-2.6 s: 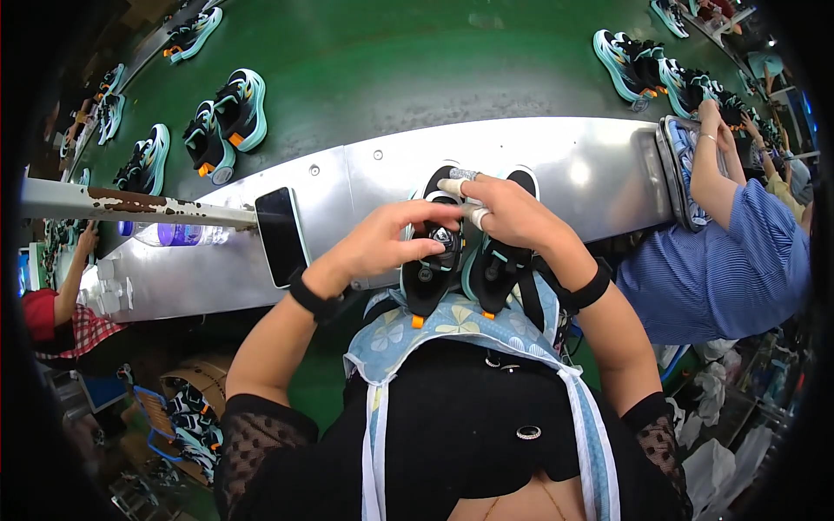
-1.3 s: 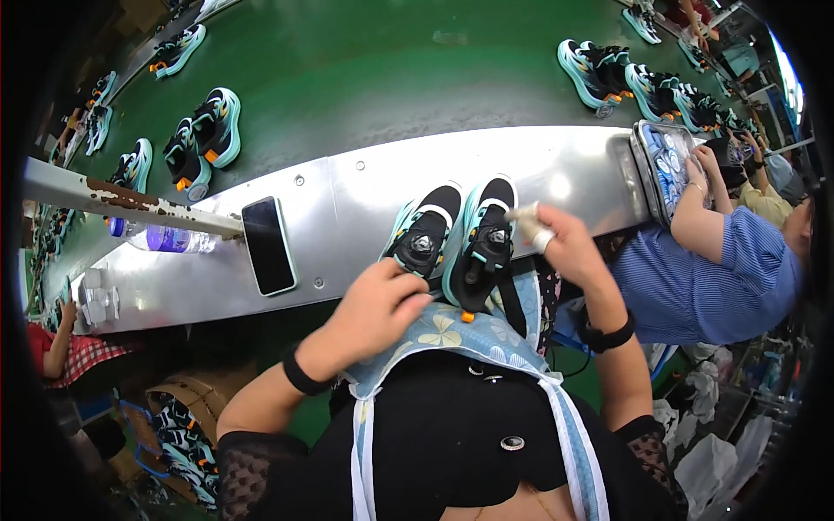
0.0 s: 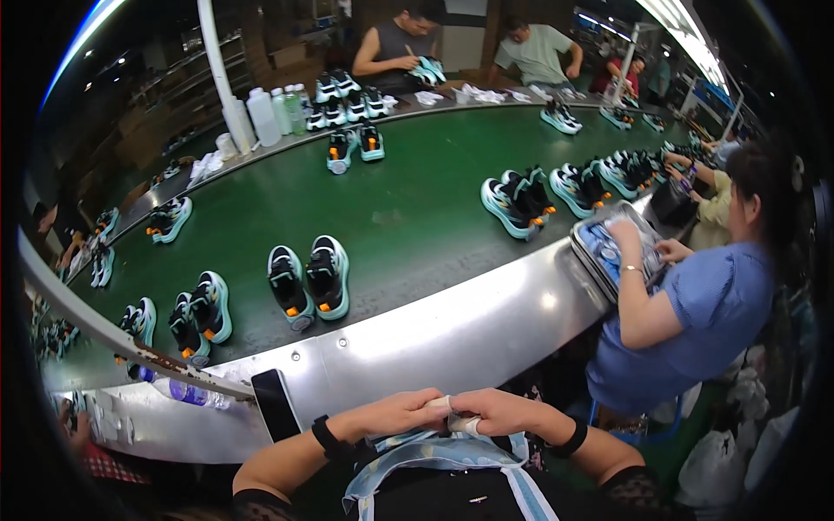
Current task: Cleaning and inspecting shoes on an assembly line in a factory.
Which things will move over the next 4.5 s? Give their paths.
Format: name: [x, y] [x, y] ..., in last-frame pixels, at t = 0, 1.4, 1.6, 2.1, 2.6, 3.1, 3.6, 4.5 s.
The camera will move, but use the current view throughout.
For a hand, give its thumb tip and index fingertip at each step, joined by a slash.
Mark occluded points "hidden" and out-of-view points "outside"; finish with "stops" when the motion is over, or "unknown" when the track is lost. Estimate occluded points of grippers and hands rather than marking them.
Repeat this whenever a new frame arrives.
black and mint sneaker: [507, 208] [412, 354] [400, 365] [392, 363] [392, 363] [392, 363] [397, 363] [410, 352]
black and mint sneaker: [530, 195] [455, 353] [454, 371] [456, 374] [461, 372] [464, 372] [462, 394] [462, 394]
left hand: [443, 415]/[446, 413] [411, 377]/[391, 350] [387, 377]/[378, 358] [442, 422]/[440, 409] [449, 407]/[449, 403] [460, 405]/[456, 407] [381, 371]/[374, 363] [407, 374]/[402, 372]
right hand: [460, 425]/[439, 410] [447, 427]/[437, 403] [456, 444]/[424, 422] [502, 428]/[480, 424] [476, 386]/[458, 371] [480, 388]/[472, 368] [409, 360]/[376, 337] [420, 356]/[414, 344]

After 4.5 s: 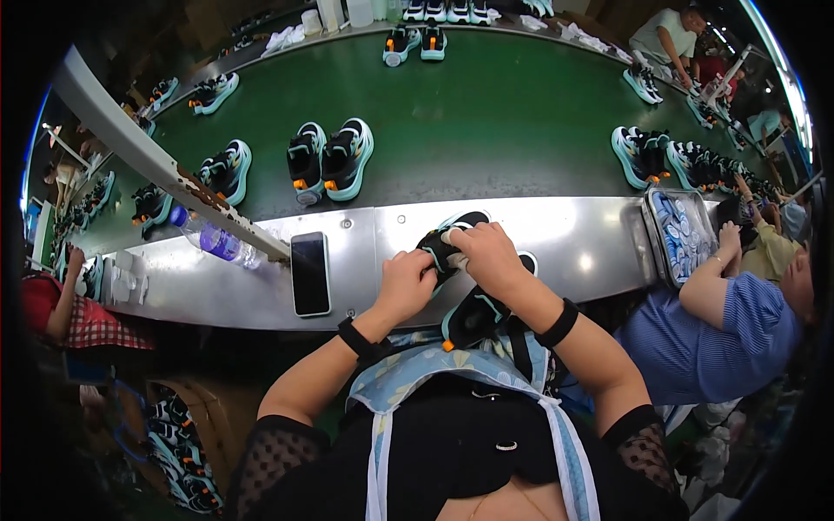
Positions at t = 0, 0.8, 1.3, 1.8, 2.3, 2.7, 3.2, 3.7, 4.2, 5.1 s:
black and mint sneaker: [444, 250] [438, 289] [445, 282] [446, 286] [448, 288] [453, 288] [456, 285] [464, 274] [464, 274] [468, 282]
black and mint sneaker: [482, 310] [494, 306] [498, 308] [492, 302] [498, 302] [501, 300] [502, 298] [508, 297] [517, 291] [520, 295]
left hand: [434, 271]/[430, 269] [453, 278]/[459, 276] [465, 300]/[473, 281] [457, 287]/[467, 270] [454, 292]/[466, 276] [459, 292]/[470, 271] [459, 292]/[471, 273] [483, 315]/[487, 313] [509, 307]/[516, 321] [480, 294]/[489, 264]
right hand: [453, 257]/[452, 243] [507, 317]/[496, 301] [500, 316]/[504, 301] [492, 296]/[497, 275] [499, 331]/[499, 301] [499, 313]/[504, 292] [503, 300]/[521, 294] [534, 288]/[531, 278] [520, 298]/[519, 276] [489, 256]/[484, 245]

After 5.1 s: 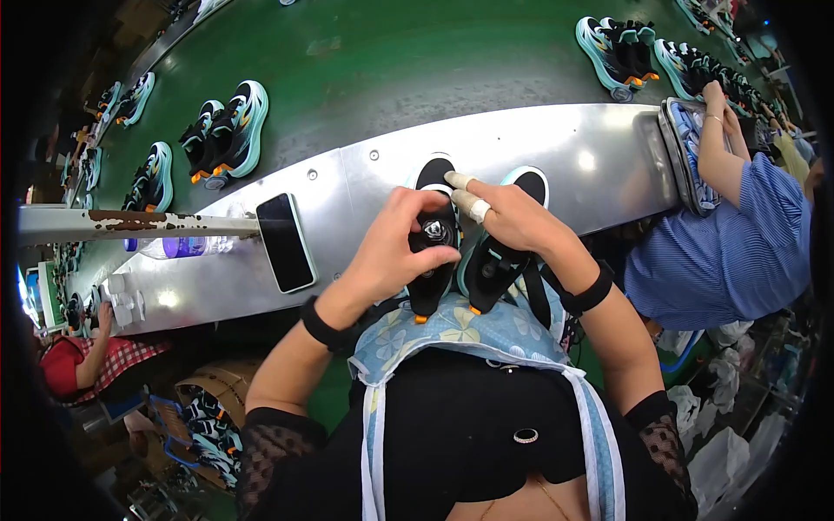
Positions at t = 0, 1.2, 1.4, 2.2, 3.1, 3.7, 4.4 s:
black and mint sneaker: [433, 236] [452, 207] [390, 106] [270, 107] stops
black and mint sneaker: [500, 247] [516, 216] [452, 111] [317, 83] stops
black and mint sneaker: [601, 55] [601, 55] [601, 55] [585, 53] [441, 179] [404, 179] [424, 155]
black and mint sneaker: [632, 49] [632, 49] [632, 49] [631, 46] [559, 53] [565, 48] [600, 58]
left hand: [448, 252]/[456, 211] [495, 270]/[489, 260] [419, 141]/[415, 136] [405, 173]/[417, 164] [430, 201]/[413, 174] [385, 202]/[373, 184] [433, 190]/[447, 172]
right hand: [456, 198]/[452, 180] [548, 195]/[545, 180] [590, 160]/[582, 140] [607, 94]/[594, 67] [584, 99]/[573, 66] [558, 67]/[588, 50] [581, 87]/[589, 70]

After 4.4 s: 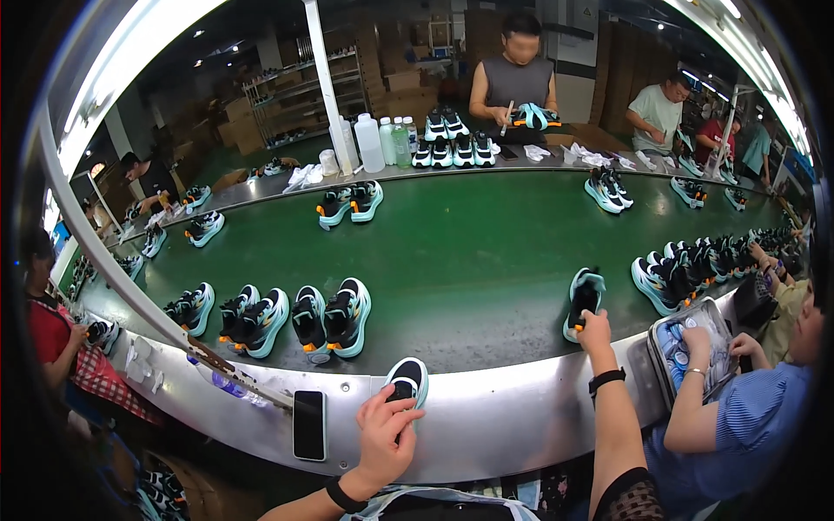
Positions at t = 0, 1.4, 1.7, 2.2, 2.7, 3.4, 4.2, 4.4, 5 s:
black and mint sneaker: [400, 401] [394, 406] [394, 406] [394, 406] [401, 408] [433, 451] [443, 442] [442, 438] [432, 453]
black and mint sneaker: [584, 302] [460, 455] [461, 446] [467, 446] [465, 449] [507, 425] stops
left hand: [406, 424]/[417, 415] [439, 439]/[445, 431] [443, 433]/[447, 425] [457, 460]/[459, 467] [402, 453]/[405, 445] [404, 449]/[407, 437] [423, 463]/[418, 466] [423, 469]/[424, 466] [435, 459]/[440, 446]
right hand: [569, 331]/[577, 313] [480, 455]/[468, 435] [483, 461]/[464, 439] [473, 453]/[472, 437] [471, 461]/[473, 426] [448, 458]/[413, 430] [454, 459]/[437, 437] [443, 460]/[433, 435] [485, 506]/[487, 495]

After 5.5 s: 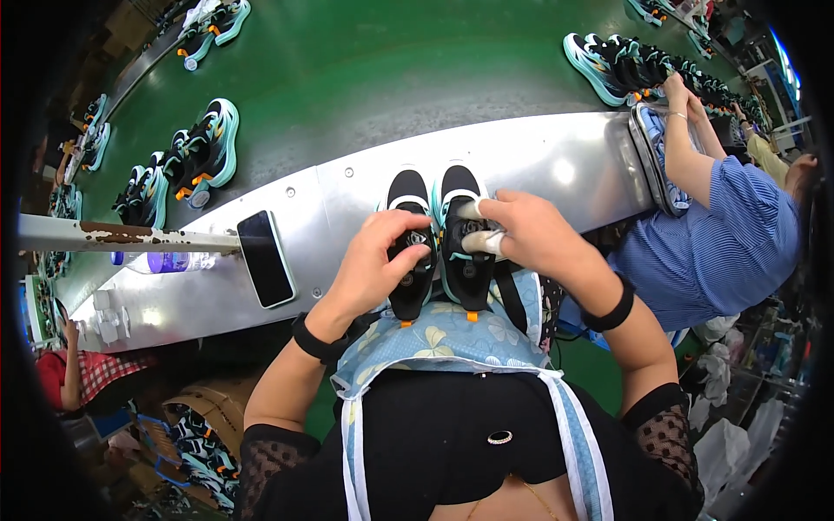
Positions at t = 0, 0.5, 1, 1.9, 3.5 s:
black and mint sneaker: [464, 238] [468, 238] [475, 237] [479, 238] [484, 235]
left hand: [423, 251]/[426, 227] [427, 248]/[437, 218] [423, 251]/[437, 222] [415, 247]/[434, 225] [435, 250]/[441, 213]
right hand: [474, 245]/[477, 218] [469, 243]/[472, 221] [480, 232]/[495, 218] [475, 245]/[482, 223] [490, 269]/[493, 203]

